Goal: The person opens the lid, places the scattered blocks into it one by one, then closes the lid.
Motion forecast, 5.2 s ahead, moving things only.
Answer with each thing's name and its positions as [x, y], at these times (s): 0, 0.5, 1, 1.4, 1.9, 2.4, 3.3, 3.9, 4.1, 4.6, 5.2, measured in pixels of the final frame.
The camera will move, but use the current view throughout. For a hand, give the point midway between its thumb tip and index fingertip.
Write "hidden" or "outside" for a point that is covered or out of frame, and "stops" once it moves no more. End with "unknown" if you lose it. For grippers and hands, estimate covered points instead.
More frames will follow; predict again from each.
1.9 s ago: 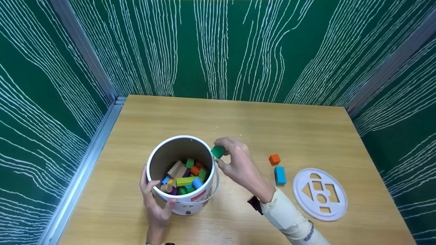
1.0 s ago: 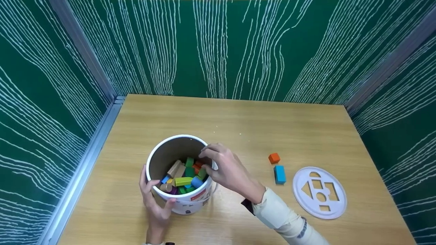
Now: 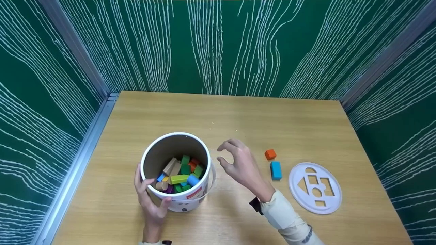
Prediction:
blue arch block: [276, 170] [276, 170] [276, 170] [276, 169] [277, 169] [275, 171] [273, 175] [270, 170] [266, 165] [253, 152] [230, 145]
right hand: [227, 154] [244, 159] [268, 169] [281, 169] [284, 173] [285, 176] [284, 176] [280, 172] [276, 168] [263, 155] [239, 149]

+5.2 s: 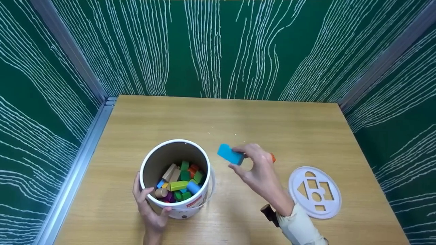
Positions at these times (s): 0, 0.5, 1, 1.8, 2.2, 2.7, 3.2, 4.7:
blue arch block: [230, 154] [206, 161] [199, 167] [191, 172] stops
right hand: [239, 156] [214, 165] [199, 169] [198, 174] [218, 161] [234, 158] [249, 156] [275, 160]

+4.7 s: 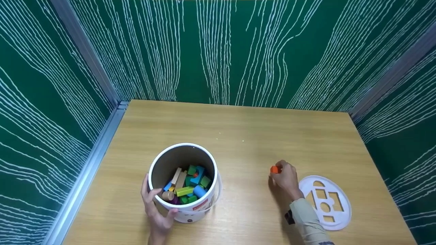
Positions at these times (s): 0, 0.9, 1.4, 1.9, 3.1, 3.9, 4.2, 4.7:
orange cube block: [275, 170] [264, 164] [246, 157] [218, 161] [206, 185] stops
right hand: [282, 168] [269, 164] [250, 158] [223, 163] [222, 178] [305, 198] [340, 217] unknown

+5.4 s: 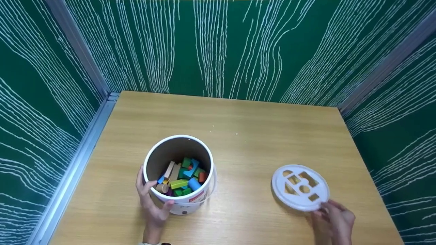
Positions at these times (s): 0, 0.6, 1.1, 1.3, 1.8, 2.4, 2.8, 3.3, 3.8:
white shape-sorter lid: [300, 188] [297, 173] [269, 149] [248, 142] [192, 154] [179, 166] stops
white bucket handle: [212, 191] [212, 191] [212, 191] [212, 191] [212, 191] [212, 191] [212, 191] [215, 190] [188, 174]
right hand: [335, 202] [310, 175] [278, 165] [260, 166] [221, 176] [210, 178] [211, 179] [226, 168] [191, 150]

